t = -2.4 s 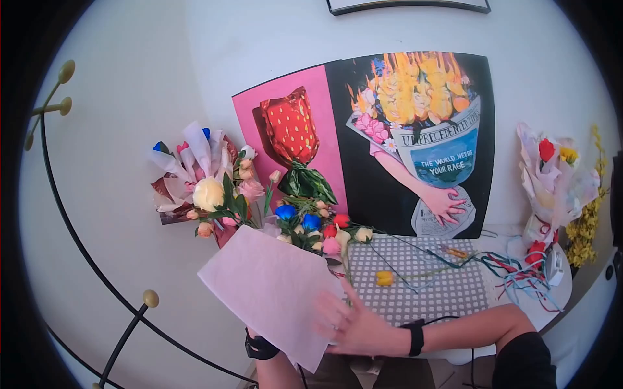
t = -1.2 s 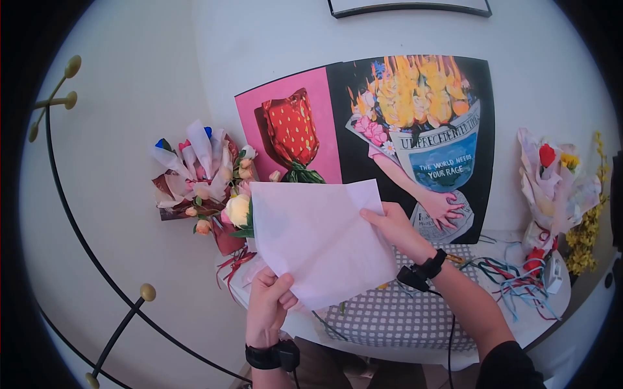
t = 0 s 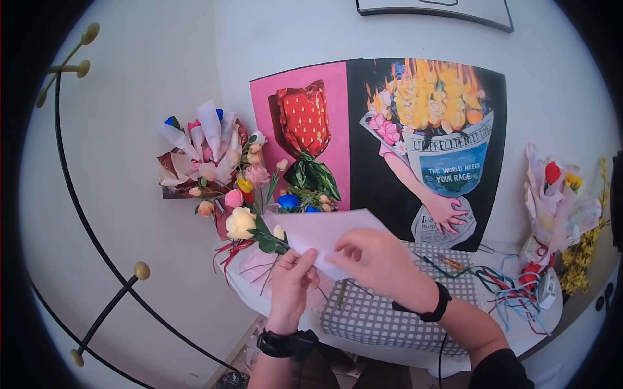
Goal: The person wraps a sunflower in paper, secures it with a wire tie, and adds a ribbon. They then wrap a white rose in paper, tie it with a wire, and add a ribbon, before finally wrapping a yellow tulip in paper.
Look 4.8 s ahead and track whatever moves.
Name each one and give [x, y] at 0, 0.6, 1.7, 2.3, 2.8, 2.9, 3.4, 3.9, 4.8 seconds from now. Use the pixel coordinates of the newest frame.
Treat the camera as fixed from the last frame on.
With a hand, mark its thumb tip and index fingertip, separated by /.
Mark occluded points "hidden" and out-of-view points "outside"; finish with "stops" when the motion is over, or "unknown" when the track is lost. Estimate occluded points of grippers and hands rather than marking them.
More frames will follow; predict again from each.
white rose: [259, 234] [268, 244] [270, 257] [301, 171] [299, 194] [299, 200] [291, 215] [281, 221] [245, 239]
pale pink wrapping paper sheet: [319, 231] [314, 250] [302, 251] [329, 273] [313, 283] [312, 285] [300, 295] [292, 299] [336, 220]
left hand: [310, 249]/[309, 256] [329, 253]/[327, 257] [331, 254]/[334, 255] [288, 284]/[289, 271] [261, 284]/[270, 279] [256, 286]/[268, 282] [238, 280]/[251, 269] [224, 266]/[243, 253] [301, 262]/[310, 268]
right hand: [339, 262]/[348, 256] [345, 269]/[346, 256] [347, 265]/[346, 255] [363, 220]/[360, 220] [359, 221]/[363, 220] [358, 223]/[363, 224] [341, 244]/[343, 244] [338, 251]/[334, 247] [314, 286]/[308, 289]

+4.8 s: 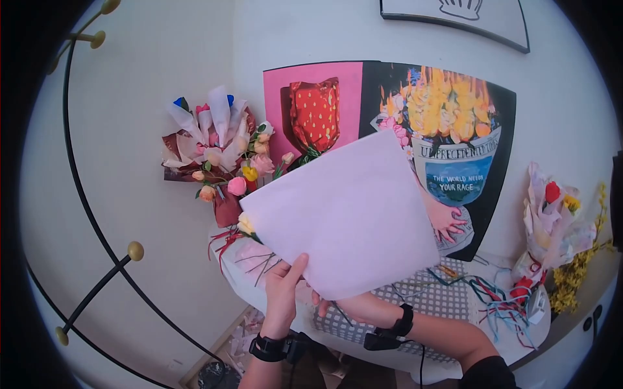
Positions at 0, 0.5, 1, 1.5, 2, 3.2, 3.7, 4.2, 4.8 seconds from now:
white rose: [248, 227] [223, 230] [230, 242] [263, 238] [275, 247] [272, 263] [271, 251] [291, 200] [293, 211]
pale pink wrapping paper sheet: [343, 216] [313, 207] [325, 233] [359, 249] [356, 249] [305, 216] [310, 233] [335, 276] [334, 277]
left hand: [304, 255]/[312, 262] [275, 252]/[283, 260] [284, 270]/[290, 270] [304, 281]/[312, 282] [314, 292]/[327, 293] [328, 258]/[325, 256] [325, 254]/[319, 241] [277, 248]/[286, 243] [269, 241]/[284, 245]
right hand: [314, 280]/[308, 282] [335, 287]/[323, 273] [407, 188]/[389, 186] [414, 198]/[406, 200] [409, 185]/[395, 188] [349, 263]/[349, 247] [352, 263]/[352, 254] [366, 230]/[358, 238] [360, 225]/[361, 223]

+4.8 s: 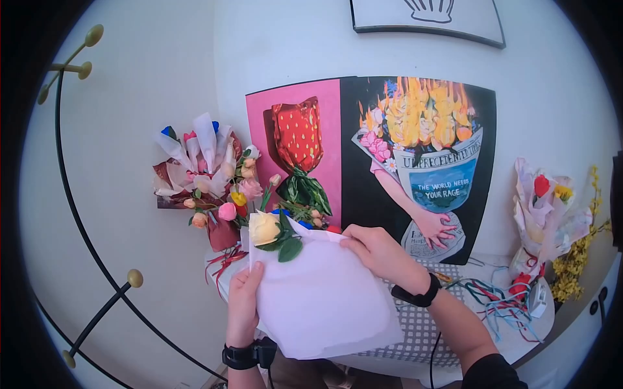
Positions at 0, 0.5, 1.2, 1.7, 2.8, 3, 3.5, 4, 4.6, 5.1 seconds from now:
white rose: [278, 234] [275, 216] [269, 240] [285, 233] hidden hidden hidden hidden hidden hidden
pale pink wrapping paper sheet: [323, 295] [289, 289] [284, 301] [283, 288] [307, 237] [305, 235] [296, 247] [286, 234] [269, 233] [244, 231]
left hand: [258, 264]/[273, 267] [255, 265]/[279, 257] [248, 282]/[268, 266] [234, 296]/[243, 283] [297, 264]/[304, 229] [249, 222]/[232, 195] [248, 232]/[247, 245] [234, 223]/[244, 232] [215, 224]/[227, 222] [272, 250]/[279, 239]
right hand: [344, 243]/[345, 241] [332, 249]/[332, 248] [323, 271]/[323, 272] [332, 263]/[326, 250] [312, 291]/[306, 294] [314, 289]/[304, 296] [316, 300]/[309, 307] [323, 290]/[311, 299] [319, 281]/[310, 297] [328, 291]/[325, 308]

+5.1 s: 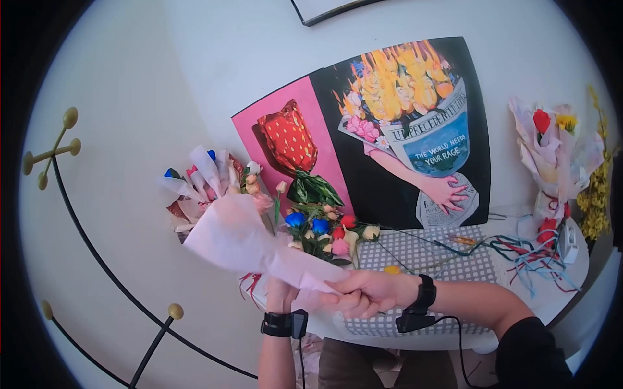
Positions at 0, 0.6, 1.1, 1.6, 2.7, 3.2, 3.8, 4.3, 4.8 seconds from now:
pale pink wrapping paper sheet: [251, 245] [276, 246] [274, 249] [277, 250] [286, 242] [313, 229] [295, 232] [294, 234] [287, 237]
left hand: [286, 255]/[292, 243] [258, 259]/[260, 244] [261, 260]/[253, 247] [261, 260]/[256, 249] [298, 257]/[295, 247] [311, 242]/[322, 236] [299, 243]/[308, 235] [280, 248]/[290, 237] [278, 251]/[280, 245]
right hand: [331, 284]/[332, 301] [331, 263]/[329, 277] [325, 259]/[333, 269] [331, 253]/[335, 264] [330, 263]/[326, 277] [334, 275]/[328, 274] [327, 270]/[334, 290] [328, 266]/[323, 290] [321, 272]/[323, 290]

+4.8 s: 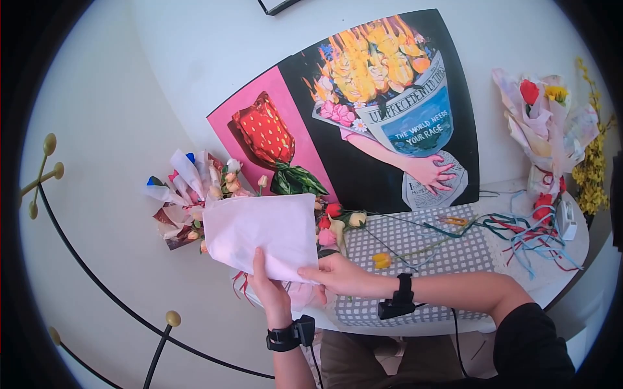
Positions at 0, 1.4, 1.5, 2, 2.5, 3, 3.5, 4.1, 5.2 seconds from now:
pale pink wrapping paper sheet: [265, 234] [262, 241] [258, 242] [262, 243] [270, 254] [263, 265] [262, 268] [270, 260] [258, 281]
left hand: [258, 250]/[261, 243] [247, 258]/[248, 243] [246, 259]/[247, 245] [251, 261]/[245, 248] [247, 274]/[247, 261] [217, 274]/[238, 257] [214, 275]/[222, 261] [263, 281]/[258, 269] [290, 271]/[301, 251]
right hand: [302, 269]/[307, 286] [310, 255]/[305, 270] [305, 257]/[305, 268] [309, 249]/[325, 269] [315, 251]/[324, 264] [312, 257]/[316, 266] [311, 258]/[316, 268] [318, 246]/[327, 260] [306, 269]/[316, 287]

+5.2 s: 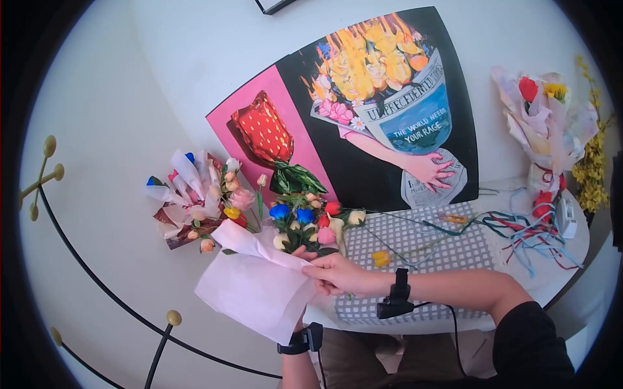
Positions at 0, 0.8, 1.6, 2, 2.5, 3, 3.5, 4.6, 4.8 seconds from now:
pale pink wrapping paper sheet: [257, 280] [276, 241] [259, 253] [261, 260] [260, 259] [276, 257] [279, 258] [252, 264] [258, 264]
left hand: [289, 270]/[300, 249] [294, 252]/[302, 246] [256, 263]/[271, 252] [246, 268]/[267, 250] [256, 265]/[263, 252] [239, 271]/[263, 249] [248, 265]/[269, 242] [278, 274]/[285, 260] [279, 277]/[279, 265]
right hand: [305, 268]/[315, 286] [314, 273]/[311, 279] [305, 275]/[306, 293] [302, 283]/[304, 306] [297, 275]/[302, 241] [305, 254]/[305, 253] [311, 246]/[311, 254] [309, 289]/[313, 282] [300, 289]/[309, 289]

